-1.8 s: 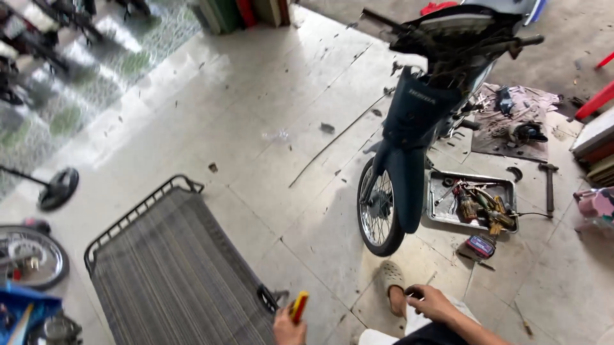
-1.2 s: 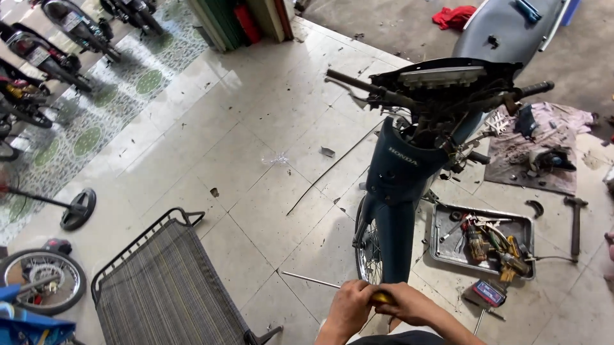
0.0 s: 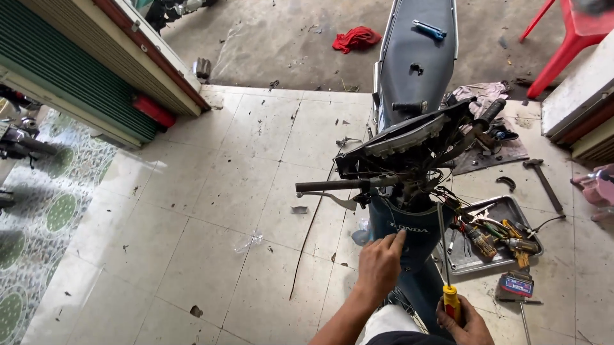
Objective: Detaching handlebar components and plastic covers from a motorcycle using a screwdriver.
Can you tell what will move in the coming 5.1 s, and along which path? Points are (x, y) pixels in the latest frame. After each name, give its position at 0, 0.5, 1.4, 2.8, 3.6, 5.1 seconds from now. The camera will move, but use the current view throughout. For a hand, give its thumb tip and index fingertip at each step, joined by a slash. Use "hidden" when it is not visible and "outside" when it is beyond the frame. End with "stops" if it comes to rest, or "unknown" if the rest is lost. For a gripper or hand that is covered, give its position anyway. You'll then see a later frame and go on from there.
yellow and red screwdriver: (447, 273) (453, 269) (435, 274) hidden hidden (228, 161)
silver brake lever: (332, 198) (332, 198) (340, 208) (335, 212) stops
throttle cable with housing: hidden hidden hidden hidden (329, 222) (323, 196)
small black throttle housing half: hidden hidden hidden hidden (312, 206) (312, 192)
left hand: (389, 243)/(401, 227) (356, 213)/(346, 207) (318, 209)/(316, 204) (334, 171)/(338, 173) (319, 206)/(320, 203) (323, 186)/(317, 196)
right hand: (438, 309)/(448, 296) (444, 306)/(449, 295) (429, 328)/(444, 317) (356, 177)/(361, 178) (328, 212)/(330, 211) (333, 186)/(327, 194)

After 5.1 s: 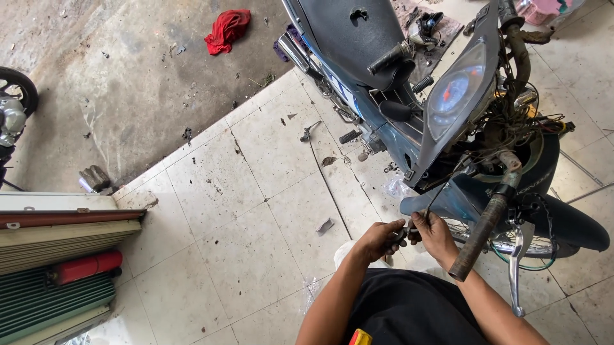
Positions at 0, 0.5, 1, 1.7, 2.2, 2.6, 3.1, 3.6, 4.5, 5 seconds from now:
small black throttle housing half: (397, 236) (392, 226) (396, 226) (400, 228) (404, 230) (402, 221) (398, 223) (396, 223) (395, 218) (389, 212)
left hand: (404, 221)/(405, 235) (398, 217)/(397, 218) (398, 234)/(401, 218) (409, 231)/(413, 218) (416, 251)/(410, 208) (411, 210)/(407, 210) (405, 221)/(402, 213) (402, 231)/(402, 218) (398, 201)/(398, 219) (398, 212)/(388, 205)
right hand: (415, 212)/(412, 224) (403, 223)/(405, 225) (408, 223)/(413, 223) (419, 222)/(416, 219) (415, 221)/(414, 219) (415, 223)/(413, 219) (415, 223)/(414, 219) (412, 215)/(409, 211) (412, 217)/(410, 213) (408, 219)/(404, 214)

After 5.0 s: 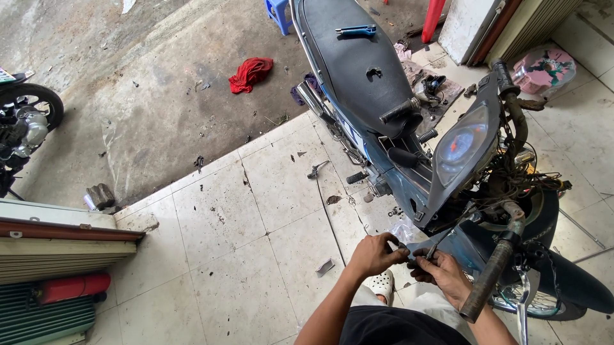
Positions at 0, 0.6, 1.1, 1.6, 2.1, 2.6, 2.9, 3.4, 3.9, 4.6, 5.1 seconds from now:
small black throttle housing half: (399, 251) (403, 256) (401, 258) (405, 252) (402, 263) (406, 257) (404, 251) (403, 254) (398, 246) (400, 261) (401, 256)
left hand: (408, 251)/(397, 244) (410, 252)/(403, 237) (406, 267)/(403, 253) (398, 272)/(408, 238) (410, 259)/(380, 269) (418, 255)/(402, 263) (414, 239)/(414, 240) (405, 270)/(403, 249) (406, 257)/(409, 237) (415, 264)/(409, 263) (418, 264)/(397, 233)

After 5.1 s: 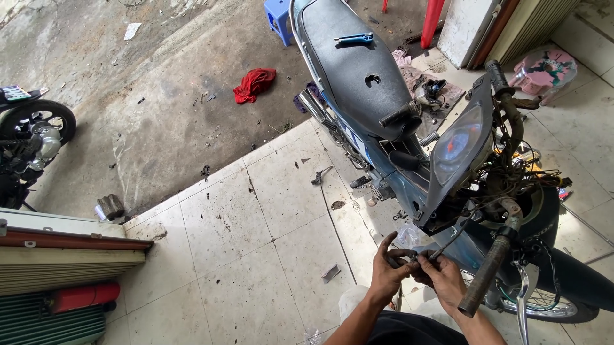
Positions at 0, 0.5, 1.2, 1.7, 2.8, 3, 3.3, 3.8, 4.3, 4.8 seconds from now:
left hand: (417, 263)/(397, 233) (408, 249)/(400, 238) (404, 250)/(403, 232) (406, 250)/(401, 235) (410, 252)/(396, 234) (408, 252)/(398, 231) (409, 250)/(396, 233) (408, 252)/(402, 229) (411, 252)/(409, 229) (412, 252)/(413, 245)

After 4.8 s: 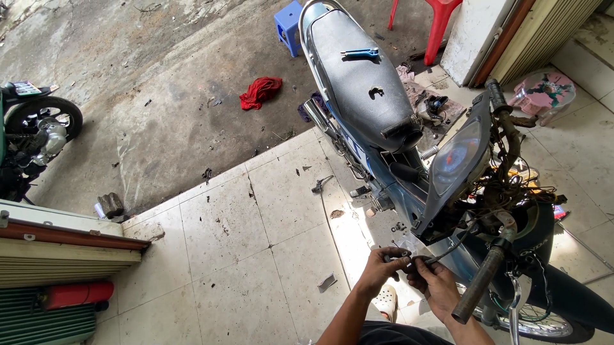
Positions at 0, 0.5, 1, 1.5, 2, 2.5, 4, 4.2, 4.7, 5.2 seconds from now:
throttle cable with housing: (414, 267) (419, 272) (431, 280) (457, 278) hidden hidden hidden hidden hidden hidden
left hand: (409, 261)/(410, 254) (406, 247)/(403, 249) (423, 249)/(415, 240) (436, 238)/(435, 243) (434, 228)/(428, 240) (434, 230)/(424, 238) (440, 224)/(435, 232) (439, 225)/(434, 232) (436, 227)/(429, 228) (436, 225)/(433, 232)
right hand: (417, 262)/(411, 260) (418, 263)/(414, 265) (430, 269)/(431, 264) (450, 282)/(452, 261) (477, 273)/(472, 256) (501, 277)/(520, 264) (520, 219)/(512, 221) (521, 214)/(512, 214) (506, 210)/(497, 222) (495, 212)/(483, 215)

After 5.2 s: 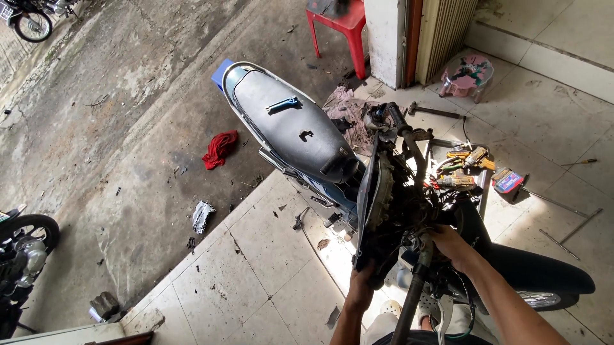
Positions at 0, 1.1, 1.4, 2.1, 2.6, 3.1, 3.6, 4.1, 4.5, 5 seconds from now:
left hand: (373, 262)/(374, 268) (391, 241)/(401, 233) (402, 246)/(407, 235) (401, 260)/(396, 248) (406, 259)/(401, 254) (409, 251)/(410, 255) (399, 264)/(403, 277) (397, 271)/(397, 285) (395, 267)/(399, 273) (405, 277)/(401, 285)
right hand: (424, 230)/(418, 233) (431, 253)/(436, 224) (449, 243)/(449, 233) (429, 231)/(428, 223) (427, 231)/(426, 224) (424, 233)/(424, 227) (428, 230)/(423, 231) (426, 237)/(420, 232) (455, 283)/(433, 270) (438, 329)/(430, 320)

